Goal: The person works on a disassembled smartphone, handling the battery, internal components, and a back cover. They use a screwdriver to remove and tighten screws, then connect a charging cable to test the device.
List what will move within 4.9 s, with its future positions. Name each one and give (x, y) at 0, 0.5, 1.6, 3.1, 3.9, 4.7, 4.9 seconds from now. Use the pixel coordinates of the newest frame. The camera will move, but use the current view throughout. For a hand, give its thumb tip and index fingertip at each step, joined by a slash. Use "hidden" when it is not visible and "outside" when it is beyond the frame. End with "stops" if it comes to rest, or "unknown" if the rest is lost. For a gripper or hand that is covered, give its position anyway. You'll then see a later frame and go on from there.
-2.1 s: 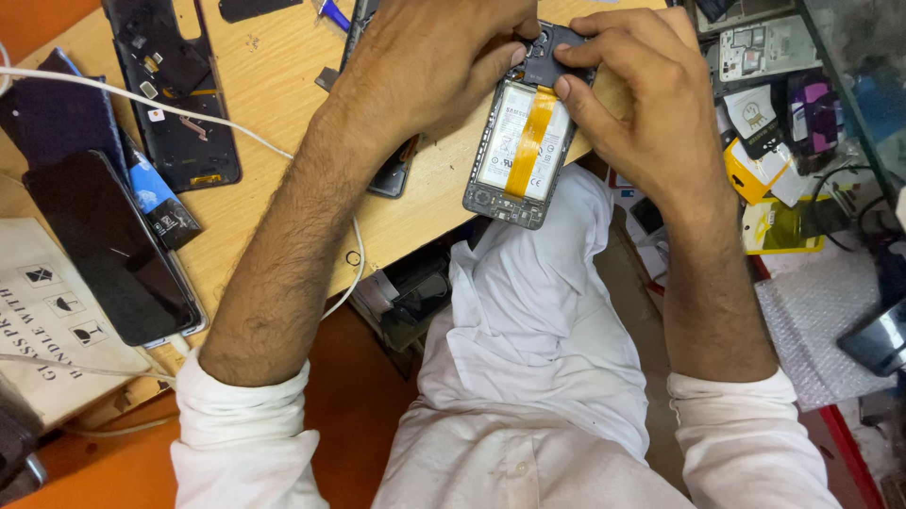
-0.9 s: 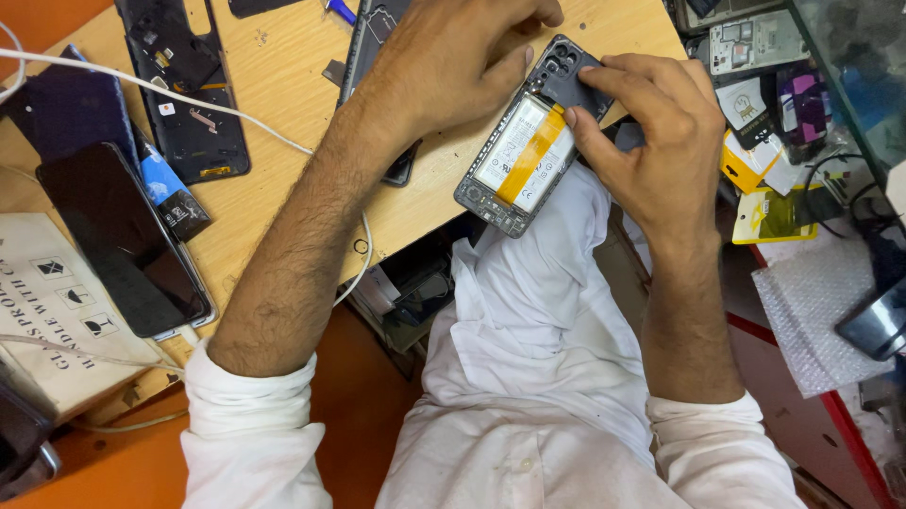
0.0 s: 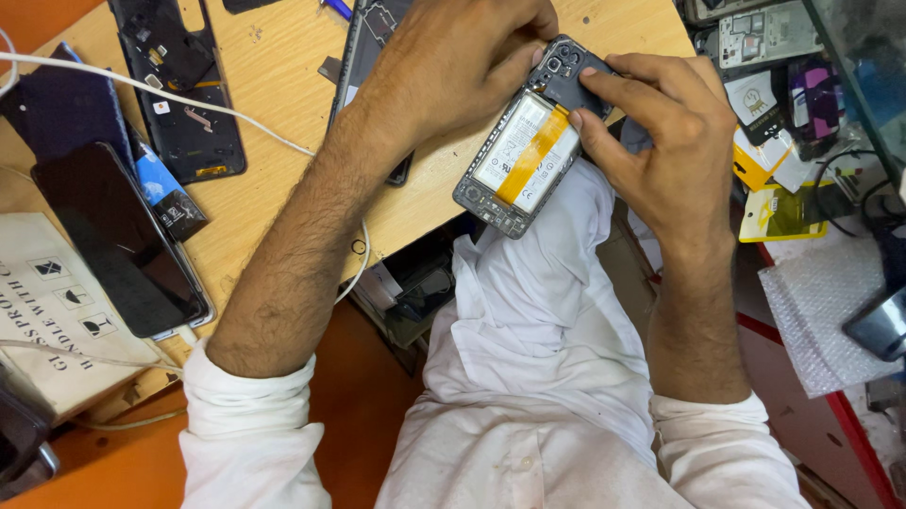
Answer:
black motherboard cover plate: (573, 76) (611, 46) (645, 35) (641, 36) (640, 37) (642, 36) (650, 34)
left hand: (540, 53)/(534, 38) (537, 41)/(544, 18) (554, 55)/(561, 37) (557, 53)/(562, 34) (561, 37)/(550, 39) (563, 45)/(559, 43) (559, 43)/(562, 42)
right hand: (586, 121)/(593, 80) (620, 87)/(646, 49) (656, 64)/(681, 31) (651, 63)/(678, 32) (648, 66)/(678, 35) (650, 64)/(680, 32) (651, 57)/(689, 27)

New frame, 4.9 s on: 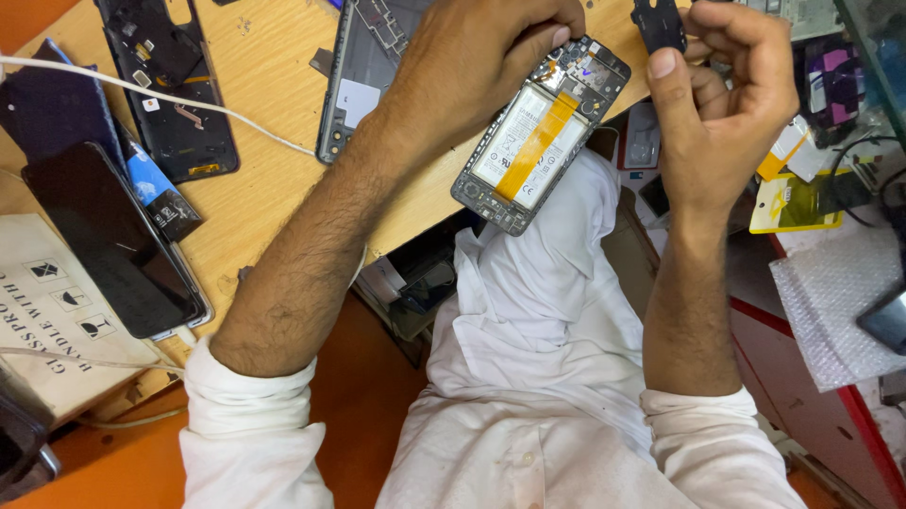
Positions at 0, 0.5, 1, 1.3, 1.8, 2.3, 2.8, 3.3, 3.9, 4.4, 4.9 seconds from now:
black motherboard cover plate: (658, 23) (648, 9) (606, 6) (585, 5) (558, 3) (553, 27) (507, 120) (510, 119) (588, 29) (631, 21) (656, 26)
left hand: (563, 35)/(566, 33) outside/(549, 19) unknown
right hand: (660, 48)/(701, 15) (648, 38)/(690, 9) (636, 27)/(618, 13) (614, 31)/(589, 23) (607, 35)/(586, 16) (617, 52)/(614, 30) (605, 69)/(609, 46) (605, 55)/(600, 34) (620, 54)/(641, 13) (649, 67)/(664, 27) (649, 50)/(680, 19)

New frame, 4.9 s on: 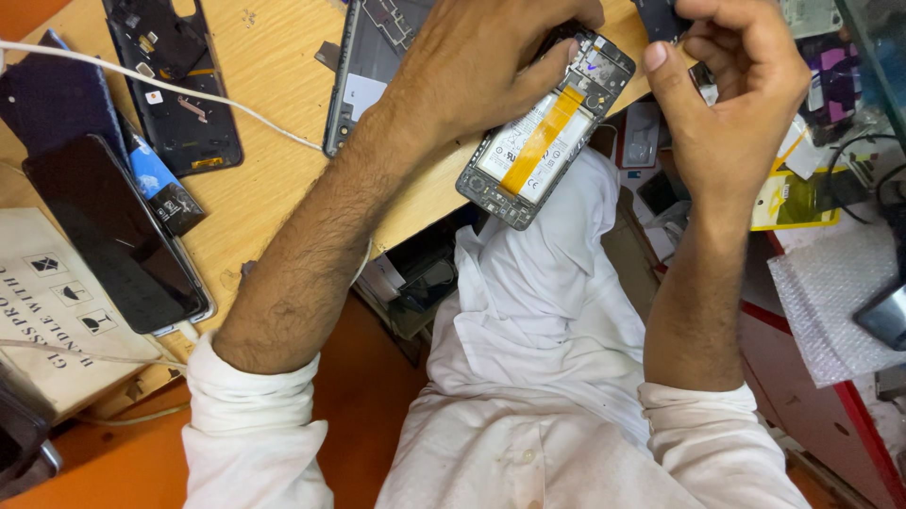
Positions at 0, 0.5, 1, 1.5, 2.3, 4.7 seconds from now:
black motherboard cover plate: (661, 17) (645, 23) (585, 55) (580, 60) (582, 60) (593, 55)
left hand: (571, 51)/(577, 28) (557, 8)/(548, 15) (547, 15)/(530, 19) (549, 39)/(550, 9) (549, 42)/(543, 12) (563, 45)/(542, 21)
right hand: (654, 42)/(686, 10) (650, 71)/(669, 26) (600, 116)/(605, 73) (600, 117)/(603, 76) (601, 111)/(607, 65) (614, 69)/(643, 45)

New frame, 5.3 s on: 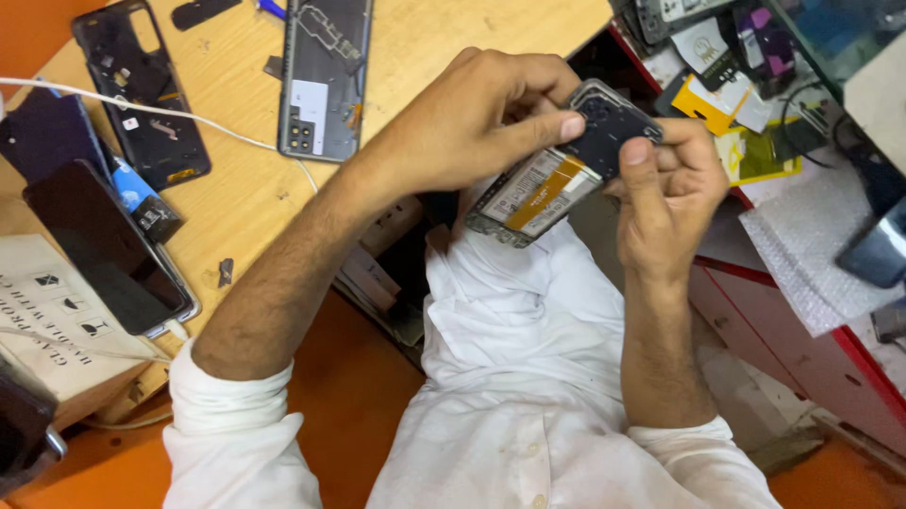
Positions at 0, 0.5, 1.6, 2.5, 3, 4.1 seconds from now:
opened smartphone with exposed battery: (563, 164) (610, 339) (529, 353) (271, 280) (230, 206) (305, 207)
black motherboard cover plate: (609, 127) (628, 326) (505, 323) (234, 327) (188, 258) (255, 256)
small black speaker module: hidden hidden hidden hidden outside (419, 49)
left hand: (577, 127)/(573, 121) (596, 346)/(607, 321) (481, 322)/(495, 322) (196, 312)/(215, 295) (136, 242)/(171, 226) (217, 239)/(239, 217)
right hand: (643, 153)/(643, 146) (649, 323)/(659, 302) (528, 335)/(522, 311) (279, 53)/(299, 31) outside (462, 75)/(457, 46)

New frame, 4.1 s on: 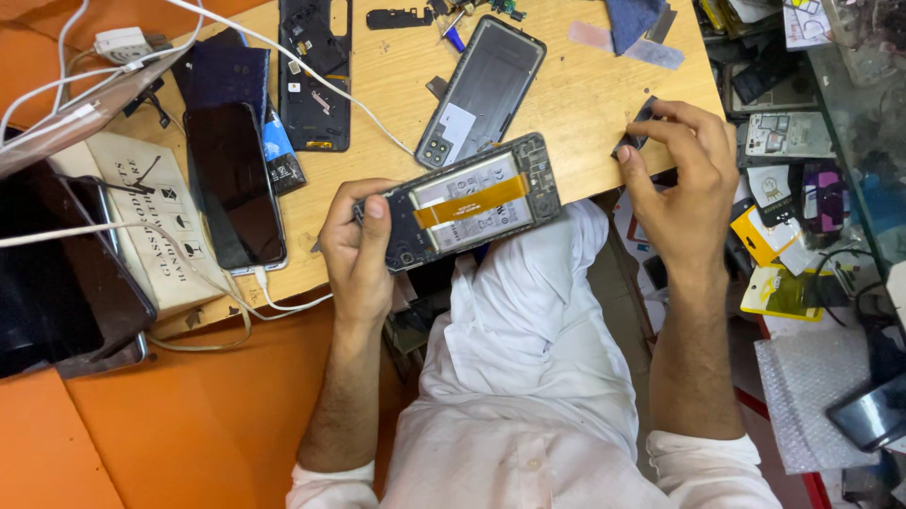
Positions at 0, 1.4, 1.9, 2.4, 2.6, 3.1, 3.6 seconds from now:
opened smartphone with exposed battery: (460, 205) (408, 216) stops
black motherboard cover plate: (396, 228) (352, 229) stops
small black speaker module: (636, 129) (585, 130) stops
left hand: (380, 201)/(394, 188) (337, 195)/(359, 194) stops
right hand: (627, 156)/(638, 134) (516, 70)/(529, 58) (499, 80)/(502, 55) unknown

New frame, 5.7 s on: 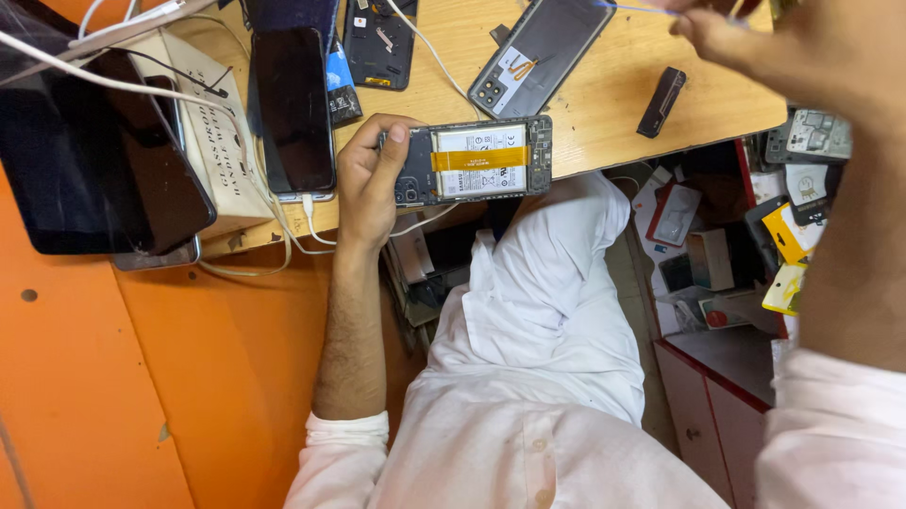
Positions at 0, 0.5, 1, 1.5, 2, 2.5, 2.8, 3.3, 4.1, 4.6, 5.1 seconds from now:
opened smartphone with exposed battery: (467, 160) (592, 235) (623, 271) (621, 278) (620, 289) (612, 287) (613, 287) (613, 282) (618, 291) (615, 289) (607, 288)
black motherboard cover plate: (411, 168) (527, 233) (557, 263) (567, 262) (567, 270) (555, 268) (556, 270) (551, 265) (557, 273) (562, 272) (553, 269)
thin blue antenna cable: hidden (709, 273) (704, 249) (688, 264) (642, 262) (638, 261) (621, 260) (623, 252) (629, 263) (618, 261) (608, 261)
left hand: (401, 129)/(422, 134) (506, 194)/(538, 204) (544, 213)/(582, 234) (561, 232)/(586, 238) (599, 271)/(586, 235) (600, 269)/(593, 252) (601, 270)/(592, 255) (583, 253)/(585, 243) (591, 268)/(589, 252) (597, 276)/(591, 250) (594, 268)/(581, 251)

